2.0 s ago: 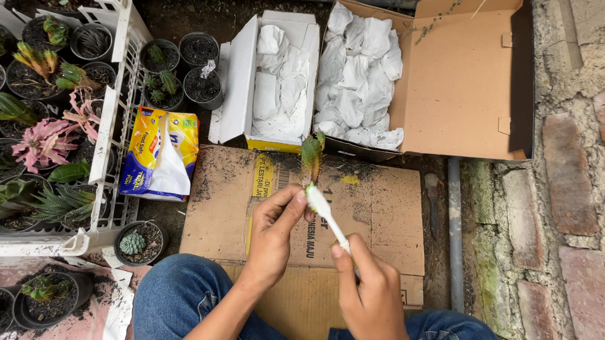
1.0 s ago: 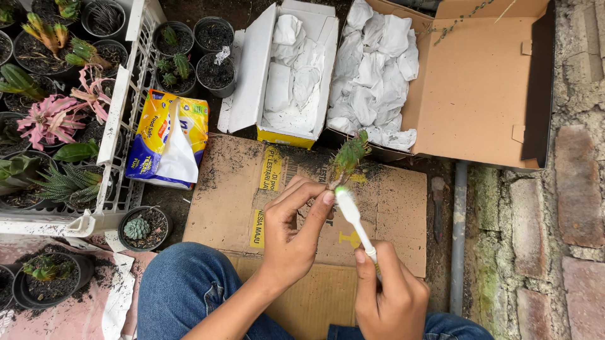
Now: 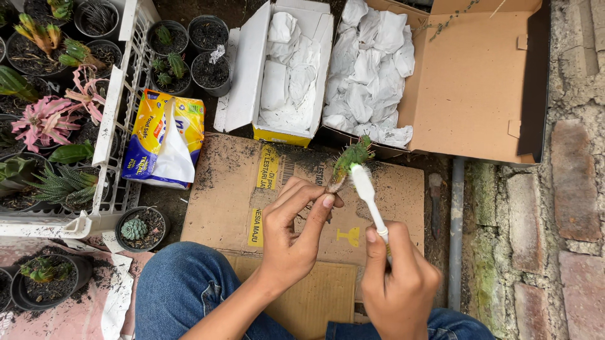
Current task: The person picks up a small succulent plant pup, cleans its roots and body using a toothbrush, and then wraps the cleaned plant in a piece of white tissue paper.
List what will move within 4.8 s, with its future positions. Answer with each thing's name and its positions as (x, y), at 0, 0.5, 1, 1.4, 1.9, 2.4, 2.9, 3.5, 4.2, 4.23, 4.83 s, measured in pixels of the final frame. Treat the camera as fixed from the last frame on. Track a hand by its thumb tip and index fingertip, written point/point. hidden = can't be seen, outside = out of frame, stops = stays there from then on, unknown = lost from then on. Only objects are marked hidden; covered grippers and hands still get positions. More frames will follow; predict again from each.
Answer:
small green succulent pup with roots: (351, 160) (342, 157) (333, 154) (336, 154) (337, 155) (345, 159) (347, 166) (346, 169) stops
white toothbrush with green bristles: (376, 215) (356, 227) (348, 235) (347, 230) (350, 230) (375, 217) (399, 210) (395, 216) (391, 218) (394, 216) (392, 222)
left hand: (329, 198)/(338, 206) (322, 194)/(328, 203) (316, 190)/(322, 197) (317, 189)/(325, 192) (316, 188)/(320, 188) (313, 190)/(328, 192) (314, 188)/(325, 190) (313, 188)/(323, 185) (309, 190)/(319, 188) (309, 190)/(319, 188) (314, 192)/(323, 189)
right hand: (378, 234)/(378, 243) (356, 245)/(359, 251) (351, 251)/(353, 259) (349, 247)/(351, 252) (353, 246)/(351, 246) (374, 233)/(378, 243) (393, 231)/(386, 243) (389, 233)/(389, 249) (386, 236)/(387, 250) (388, 236)/(389, 253) (392, 240)/(389, 248)

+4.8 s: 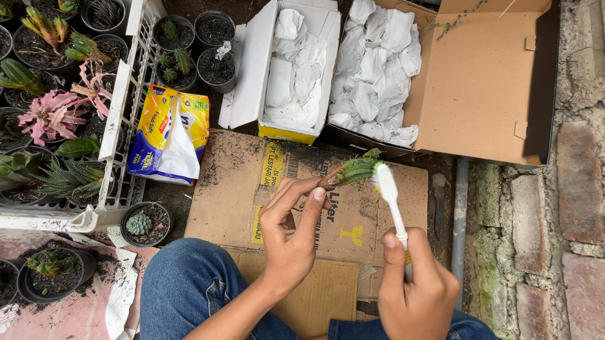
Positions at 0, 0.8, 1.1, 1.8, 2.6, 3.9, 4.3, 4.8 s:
small green succulent pup with roots: (353, 171) (362, 200) (353, 186) (349, 180) (345, 163) (337, 157) (345, 160) (354, 171)
white toothbrush with green bristles: (398, 221) (401, 263) (402, 261) (406, 256) (361, 227) (370, 224) (366, 224) (387, 231)
left hand: (320, 190)/(330, 187) (325, 208)/(335, 204) (317, 198)/(325, 191) (315, 195)/(325, 191) (323, 199)/(329, 188) (320, 191)/(323, 182) (322, 191)/(323, 184) (328, 196)/(331, 192)
right hand: (397, 239)/(394, 247) (396, 281)/(385, 270) unknown

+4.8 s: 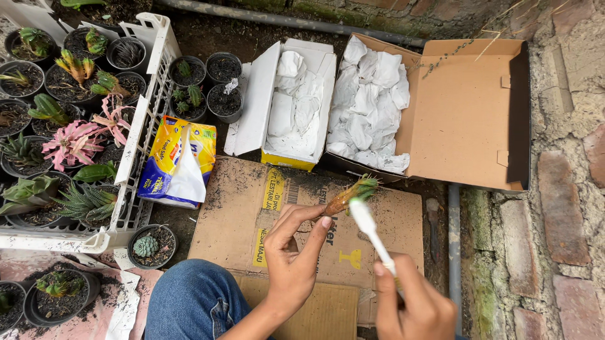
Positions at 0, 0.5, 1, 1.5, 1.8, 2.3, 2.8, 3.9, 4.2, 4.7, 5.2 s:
small green succulent pup with roots: (350, 195) (352, 197) (360, 205) (372, 219) (370, 219) (338, 199) (335, 201) (335, 196) (331, 192) (333, 193) (358, 227)
white toothbrush with green bristles: (382, 251) (405, 249) (419, 258) (437, 213) (434, 208) (377, 257) (376, 265) (391, 267) (369, 268) (384, 280) (459, 295)
left hand: (327, 218)/(330, 215) (325, 221)/(327, 215) (330, 227)/(331, 219) (340, 234)/(343, 227) (349, 239)/(351, 232) (328, 227)/(327, 219) (323, 220)/(324, 214) (322, 219)/(322, 214) (317, 216)/(319, 211) (320, 218)/(320, 212) (341, 248)/(343, 249)
right hand: (386, 265)/(385, 271) (402, 266)/(403, 277) (415, 269)/(409, 280) (397, 234)/(400, 213) (392, 231)/(395, 209) (379, 275)/(362, 281) (380, 280)/(370, 290) (387, 281)/(372, 293) (376, 285)/(374, 301) (386, 293)/(375, 307) (405, 290)/(402, 265)

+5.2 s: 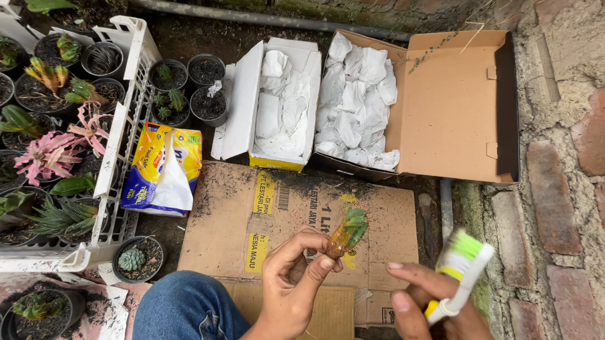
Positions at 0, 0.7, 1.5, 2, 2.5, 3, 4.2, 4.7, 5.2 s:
small green succulent pup with roots: (348, 231) (351, 233) (352, 225) (340, 220) (343, 218) (345, 213) (342, 192) (355, 213) (344, 196)
white toothbrush with green bristles: (454, 297) (399, 290) (435, 285) (423, 276) (412, 278) (403, 272) (368, 263) (366, 267) (375, 265)
left hand: (331, 255)/(333, 255) (331, 255)/(334, 255) (323, 244)/(324, 243) (317, 242)/(320, 239) (319, 242)/(321, 240) (322, 243)/(323, 241) (317, 233)/(318, 227) (321, 235)/(316, 231) (321, 239)/(309, 239)
right hand: (399, 294)/(395, 268) (394, 280)/(396, 240) (447, 295)/(463, 271) (440, 284)/(433, 277) (437, 290)/(430, 275) (409, 284)/(416, 271) (380, 269)/(379, 267) (380, 274)/(379, 270) (387, 273)/(381, 259)

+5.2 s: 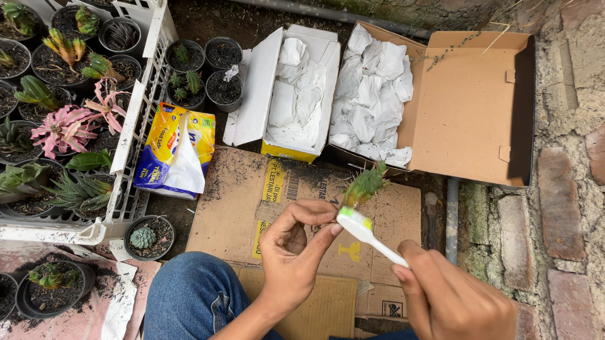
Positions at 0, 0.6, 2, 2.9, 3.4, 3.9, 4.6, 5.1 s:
small green succulent pup with roots: (364, 186) (360, 189) (351, 224) (352, 244) (317, 215) (313, 218) (330, 226) (335, 221)
white toothbrush with green bristles: (391, 255) (388, 264) (408, 250) (408, 256) (374, 255) (378, 250) (384, 248) (397, 223)
left hand: (338, 227)/(326, 226) (337, 229)/(325, 230) (356, 240)/(339, 188) (352, 251)/(354, 214) (313, 225)/(301, 191) (317, 228)/(300, 210) (330, 238)/(313, 233) (334, 233)/(320, 227)
right hand: (404, 263)/(397, 249) (407, 273)/(389, 263) (375, 243)/(386, 234) (393, 253)/(395, 237) (383, 261)/(374, 248) (384, 261)/(369, 248) (389, 261)/(371, 251) (395, 239)/(379, 233)

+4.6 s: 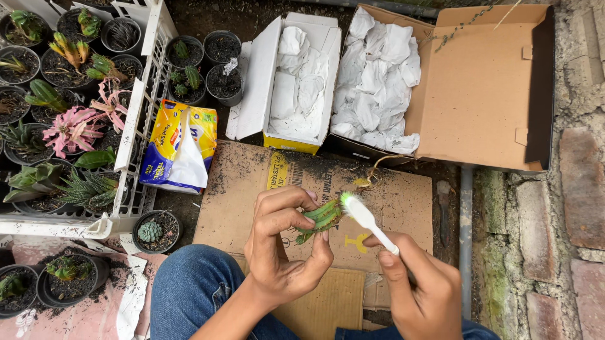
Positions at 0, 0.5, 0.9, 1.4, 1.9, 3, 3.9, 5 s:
small green succulent pup with roots: (322, 216) (329, 212) (344, 219) (350, 215) (386, 216) (359, 181) (352, 179) (371, 213)
white toothbrush with green bristles: (384, 239) (398, 214) (400, 213) (393, 219) (419, 225) (407, 236) (395, 235) (422, 274)
left hand: (323, 229)/(305, 224) (329, 224)/(312, 218) (343, 231)/(335, 211) (356, 247)/(336, 180) (357, 232)/(358, 214) (333, 210)/(324, 216) (324, 208)/(315, 215) (341, 244)/(338, 233)
right hand: (388, 252)/(371, 243) (395, 229)/(380, 224) (374, 226)/(373, 202) (356, 235)/(363, 214) (367, 234)/(386, 267) (405, 255)/(383, 249) (394, 249)/(372, 252) (423, 281)/(413, 268)

